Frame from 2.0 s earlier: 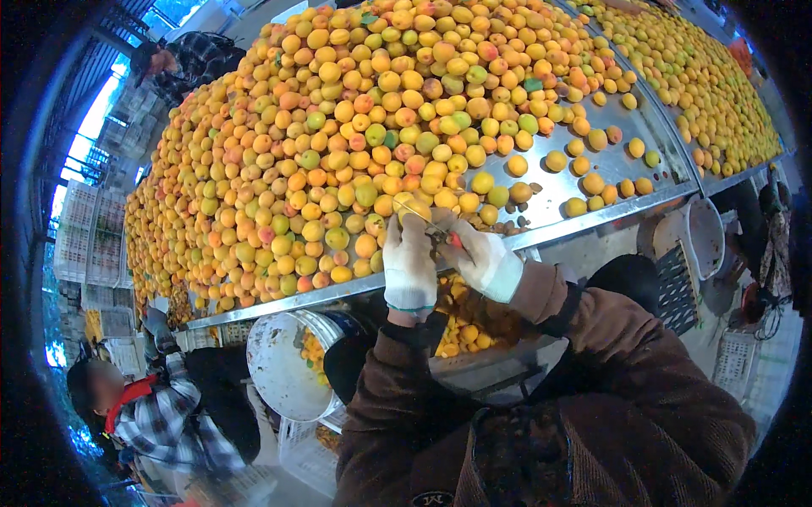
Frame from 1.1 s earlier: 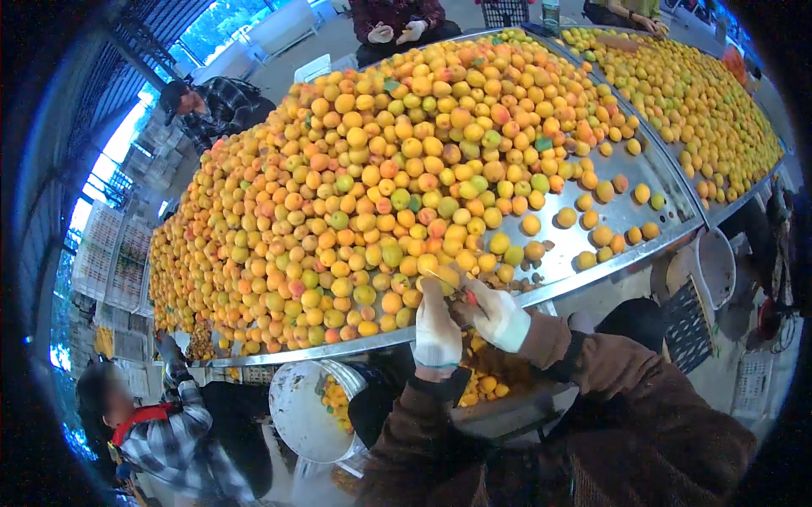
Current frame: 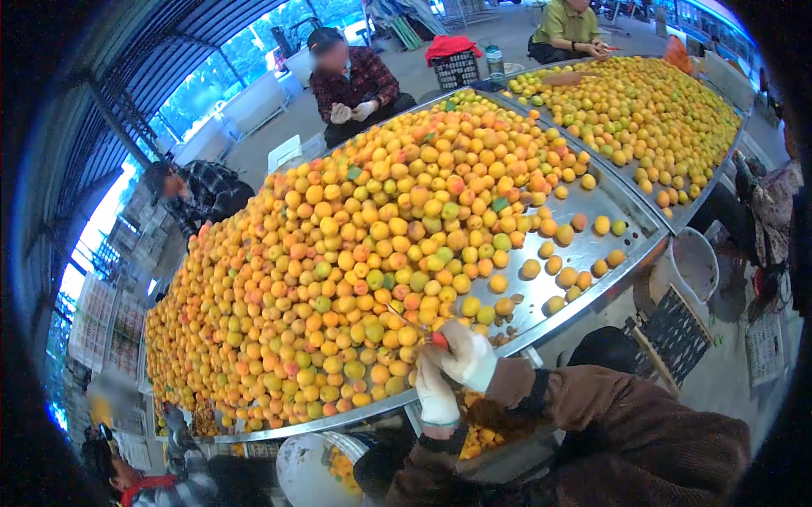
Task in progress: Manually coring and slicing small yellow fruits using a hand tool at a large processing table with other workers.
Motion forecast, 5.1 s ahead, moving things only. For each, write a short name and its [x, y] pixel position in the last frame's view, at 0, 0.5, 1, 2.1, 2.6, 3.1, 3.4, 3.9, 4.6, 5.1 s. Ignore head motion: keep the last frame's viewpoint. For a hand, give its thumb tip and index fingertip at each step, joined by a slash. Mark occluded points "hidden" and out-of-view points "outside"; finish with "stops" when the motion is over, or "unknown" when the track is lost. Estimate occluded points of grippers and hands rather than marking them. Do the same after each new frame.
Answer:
red-handled curved knife with coring scoop: [426, 332] [415, 366] [424, 335] [428, 353] [450, 323] [450, 341] [458, 327] [457, 340] [456, 346] [441, 358]
yellow apricot: [429, 349] hidden hidden hidden [455, 368] [443, 360] [449, 351] [450, 376] [446, 374] [432, 381]
left hand: [437, 363]/[435, 347] [424, 369]/[445, 356] [420, 362]/[427, 346] [436, 367]/[445, 354] [439, 368]/[463, 365] [447, 387]/[447, 367] [445, 389]/[451, 367] [452, 394]/[449, 364] [444, 395]/[449, 372] [430, 392]/[429, 378]
right hand: [434, 353]/[445, 341] [434, 377]/[439, 365] [428, 352]/[439, 347] [439, 367]/[449, 356] [451, 339]/[451, 333] [449, 363]/[461, 347] [460, 340]/[459, 337] [457, 361]/[454, 349] [457, 366]/[449, 353] [444, 371]/[442, 351]

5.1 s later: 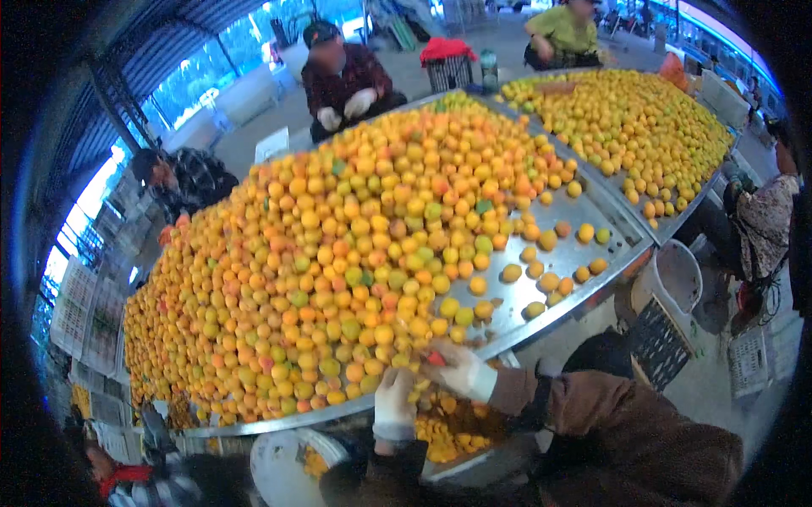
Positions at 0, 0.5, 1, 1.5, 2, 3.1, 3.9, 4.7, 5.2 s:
red-handled curved knife with coring scoop: [426, 354] [444, 338] [450, 336] [449, 336] [451, 339] [444, 346] [498, 278] [497, 275] [499, 292]
yellow apricot: [416, 376] [433, 370] [428, 362] [428, 360] [433, 362] [427, 368] [453, 349] [451, 347] [455, 343]
left hand: [414, 387]/[414, 373] [423, 392]/[427, 371] [440, 368]/[430, 356] [438, 366]/[426, 346] [444, 371]/[431, 350] [438, 383]/[429, 362] [468, 357]/[458, 331] [465, 352]/[452, 332] [469, 355]/[464, 338]
right hand: [429, 367]/[428, 347] [444, 362]/[439, 355] [448, 354]/[443, 345] [450, 361]/[440, 348] [449, 364]/[444, 346] [441, 370]/[443, 357] [485, 282]/[492, 303] [483, 276]/[486, 297] [486, 296]/[489, 312]

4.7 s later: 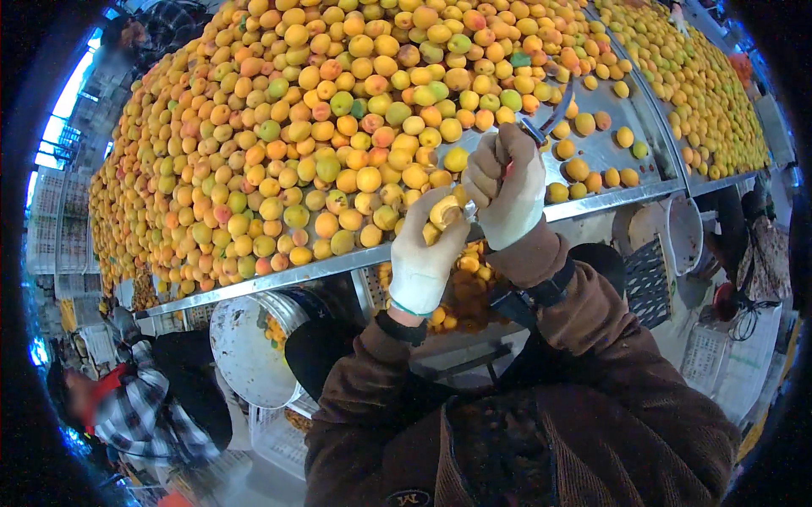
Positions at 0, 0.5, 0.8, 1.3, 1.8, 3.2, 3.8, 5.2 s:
red-handled curved knife with coring scoop: [530, 134] [515, 157] [500, 155] [513, 148] [495, 152] [503, 124] [507, 135] [478, 182]
yellow apricot: [444, 213] [448, 208] [439, 210] [442, 205] [440, 206] [420, 218] [425, 241] hidden
left hand: [461, 224]/[447, 193] [464, 229]/[460, 204] [449, 229]/[460, 219] [458, 221]/[445, 192] [454, 223]/[447, 193] [426, 221]/[433, 205] [433, 245]/[441, 228] [430, 233]/[435, 215]
right hand: [511, 129]/[509, 158] [497, 157]/[496, 178] [490, 153]/[489, 174] [489, 170]/[484, 156] [487, 156]/[467, 154] [493, 119]/[494, 144] [486, 143]/[495, 135] [474, 204]/[464, 188]

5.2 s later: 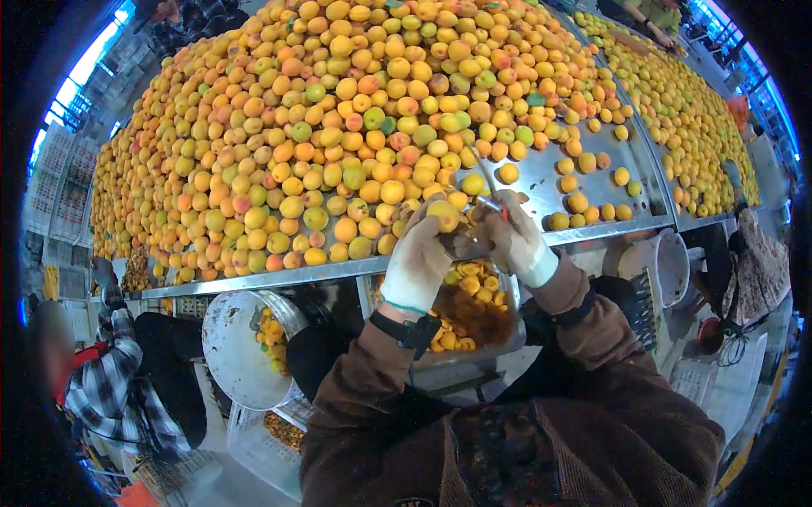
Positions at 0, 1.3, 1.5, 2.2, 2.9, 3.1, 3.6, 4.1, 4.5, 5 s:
red-handled curved knife with coring scoop: [494, 204] [455, 223] [451, 215] [437, 231] [429, 237] [434, 228] [430, 229] [430, 228] [416, 231] [412, 238]
yellow apricot: [441, 215] [430, 223] [418, 215] [417, 210] [412, 217] [410, 204] [408, 206] [413, 206] [391, 206] [396, 220]
left hand: [443, 248]/[450, 231] [442, 231]/[436, 213] [427, 220]/[421, 204] [408, 214]/[414, 194] [410, 226]/[422, 212] [417, 206]/[412, 192] [422, 229]/[418, 196] [418, 212]/[408, 183] [395, 211]/[391, 186] [389, 231]/[398, 213]
right hand: [490, 223]/[480, 209] [455, 236]/[457, 230] [457, 230]/[466, 222] [440, 252]/[444, 235] [434, 254]/[444, 240] [438, 248]/[441, 230] [432, 251]/[438, 231] [431, 251]/[439, 238] [423, 259]/[429, 235] [417, 259]/[426, 236]

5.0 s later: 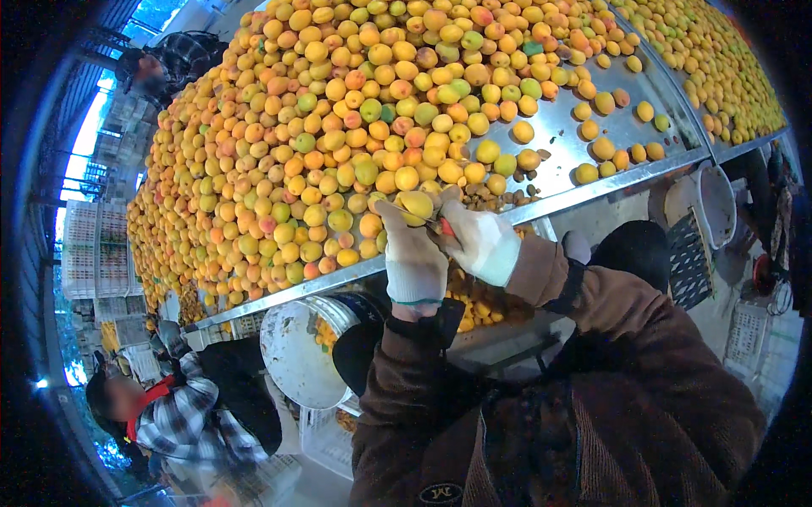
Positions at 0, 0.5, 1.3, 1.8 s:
red-handled curved knife with coring scoop: [435, 222] [436, 200] [516, 141] [524, 135]
yellow apricot: [415, 208] [438, 222] [449, 206] [478, 211]
left hand: [409, 221]/[418, 199] [419, 209]/[440, 198] [452, 206]/[445, 183] [490, 222]/[479, 190]
right hand: [444, 243]/[449, 217] [436, 240]/[440, 195] [494, 154]/[494, 159] [486, 148]/[490, 146]

